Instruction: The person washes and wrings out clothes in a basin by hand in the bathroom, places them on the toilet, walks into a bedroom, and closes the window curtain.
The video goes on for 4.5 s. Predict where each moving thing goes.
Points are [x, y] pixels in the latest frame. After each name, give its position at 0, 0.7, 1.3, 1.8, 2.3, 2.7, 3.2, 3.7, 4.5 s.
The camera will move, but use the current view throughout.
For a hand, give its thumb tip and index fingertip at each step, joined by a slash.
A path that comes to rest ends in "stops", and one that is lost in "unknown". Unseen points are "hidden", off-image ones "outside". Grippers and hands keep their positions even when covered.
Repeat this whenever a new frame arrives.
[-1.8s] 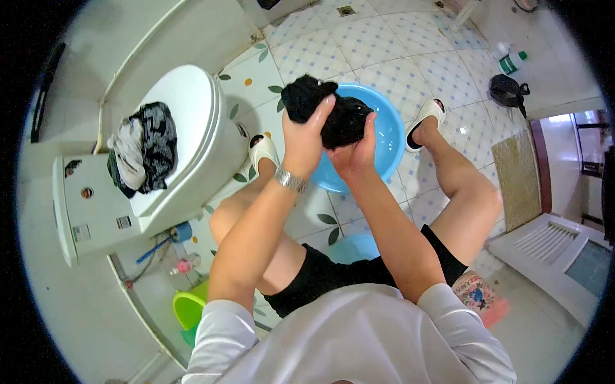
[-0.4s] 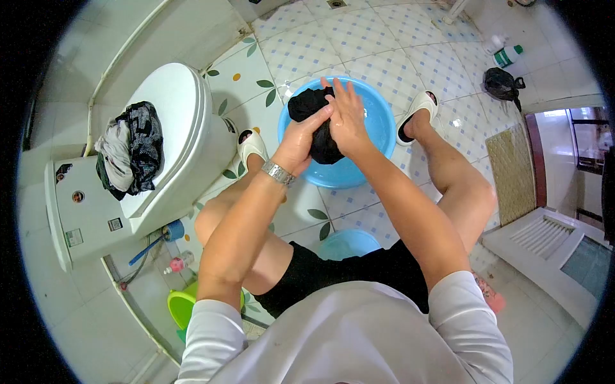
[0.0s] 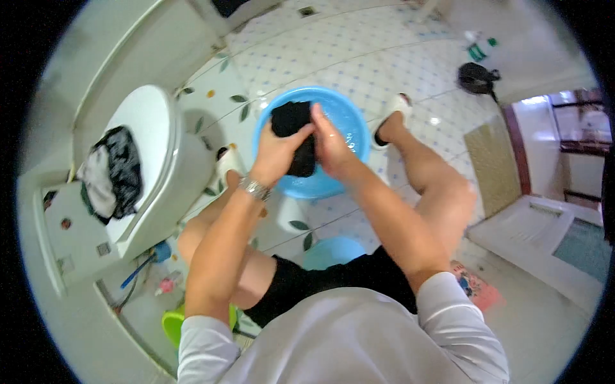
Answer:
black garment: [294, 136] [301, 147] [287, 158] [293, 138] [304, 126] [296, 127] [281, 123] [305, 118] [264, 110]
left hand: [309, 128]/[302, 117] [315, 160]/[269, 102] [288, 149]/[289, 134] [294, 120]/[292, 117] [307, 129]/[292, 109] [291, 115]/[286, 101] [276, 108]/[282, 109] [295, 103]/[288, 97] [258, 104]/[260, 104]
right hand: [312, 106]/[289, 111] [290, 130]/[288, 124] [273, 133]/[268, 107] [332, 122]/[327, 112] [319, 123]/[315, 116] [313, 120]/[309, 111] [287, 124]/[289, 112] [335, 95]/[310, 100] [271, 97]/[279, 98]

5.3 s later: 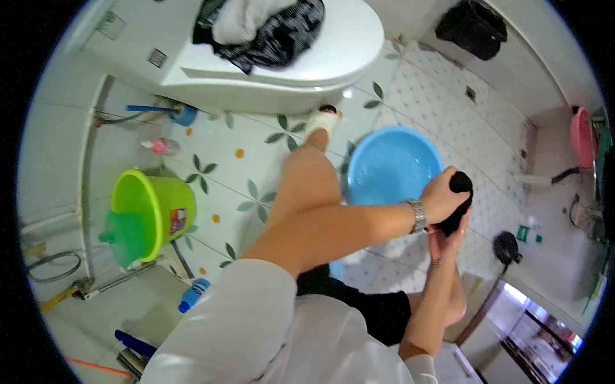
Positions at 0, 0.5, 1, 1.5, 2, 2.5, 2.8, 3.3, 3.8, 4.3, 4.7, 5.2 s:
black garment: [456, 202] [464, 217] [476, 243] [455, 216] [450, 245] [472, 243] [472, 245] [460, 241] [452, 250] [440, 248] [451, 209] outside
left hand: [467, 194]/[459, 178] [454, 246]/[481, 210] [442, 272]/[468, 230] [455, 240]/[455, 195] [454, 263]/[454, 224] [452, 274]/[466, 222] [450, 281]/[460, 230] [455, 258]/[453, 228] [453, 265]/[456, 238] [448, 265]/[450, 242] [466, 220]/[467, 209] outside
right hand: [469, 210]/[451, 197] [465, 224]/[456, 202] [495, 245]/[482, 229] [479, 233]/[467, 209] [467, 237]/[466, 223] [483, 242]/[485, 235] [481, 245]/[491, 232] [486, 235]/[497, 221] [488, 231]/[481, 210] [481, 223]/[485, 209] [479, 246]/[481, 234] [446, 253]/[447, 241]

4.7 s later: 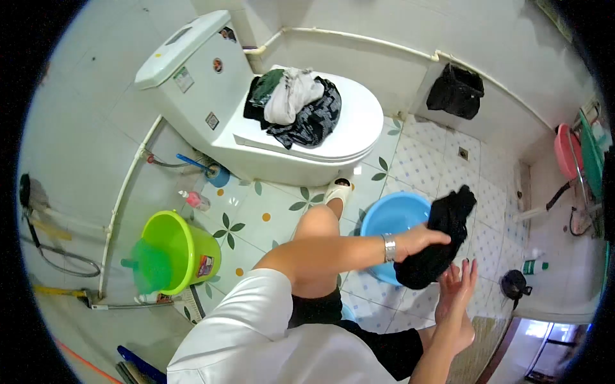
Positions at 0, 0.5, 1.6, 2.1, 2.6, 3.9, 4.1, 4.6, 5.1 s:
black garment: [438, 238] [306, 56] [276, 84] [265, 89] stops
left hand: [449, 240]/[452, 236] [320, 47]/[325, 58] [282, 88]/[273, 65] [266, 195]/[262, 179] [278, 216]/[277, 206] [253, 260]/[253, 253] [257, 264]/[257, 258] [267, 280]/[266, 273] [272, 291]/[272, 283]
right hand: [470, 266]/[473, 260] [444, 281]/[446, 274] [421, 285]/[423, 277] [406, 265]/[406, 257] [409, 275]/[414, 266] unknown

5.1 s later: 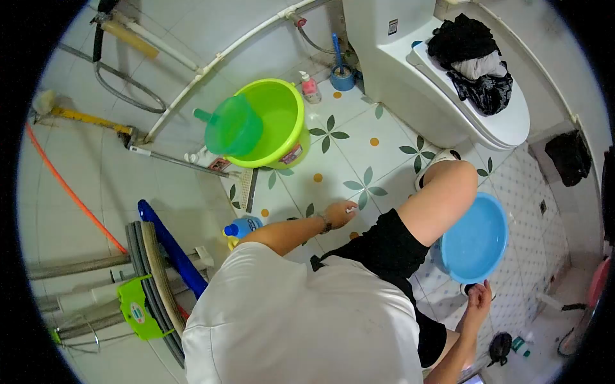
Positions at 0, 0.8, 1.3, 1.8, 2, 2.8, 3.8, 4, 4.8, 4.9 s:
left hand: [354, 214]/[355, 206] [388, 163]/[392, 151] [483, 228]/[498, 228] [493, 248]/[503, 253] [496, 241]/[504, 245] [526, 221]/[530, 212] [491, 233]/[507, 234] stops
right hand: [468, 293]/[476, 284] [511, 303]/[514, 297] [508, 307]/[512, 301] [512, 313]/[515, 307] [520, 302]/[521, 296] [519, 289]/[522, 284] [508, 285]/[514, 277] [507, 283]/[513, 275] [509, 271]/[515, 262] [508, 271]/[515, 262]

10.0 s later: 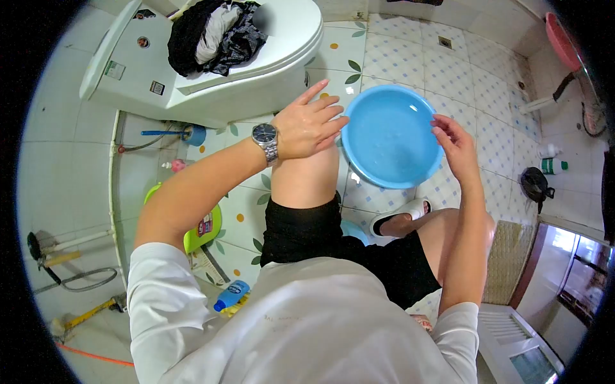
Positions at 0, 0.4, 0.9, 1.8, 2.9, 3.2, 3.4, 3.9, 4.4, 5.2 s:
left hand: [335, 134]/[345, 120] [331, 135]/[344, 120] [331, 138]/[348, 124] [304, 148]/[318, 149] [171, 170]/[180, 173] [161, 118]/[174, 128] [168, 109]/[178, 119] [304, 81]/[289, 102] [575, 99]/[531, 93] [578, 110]/[567, 108]
right hand: [437, 130]/[438, 117] [462, 129]/[464, 117] [455, 154]/[457, 139] [428, 151]/[432, 134] outside outside outside outside outside unknown

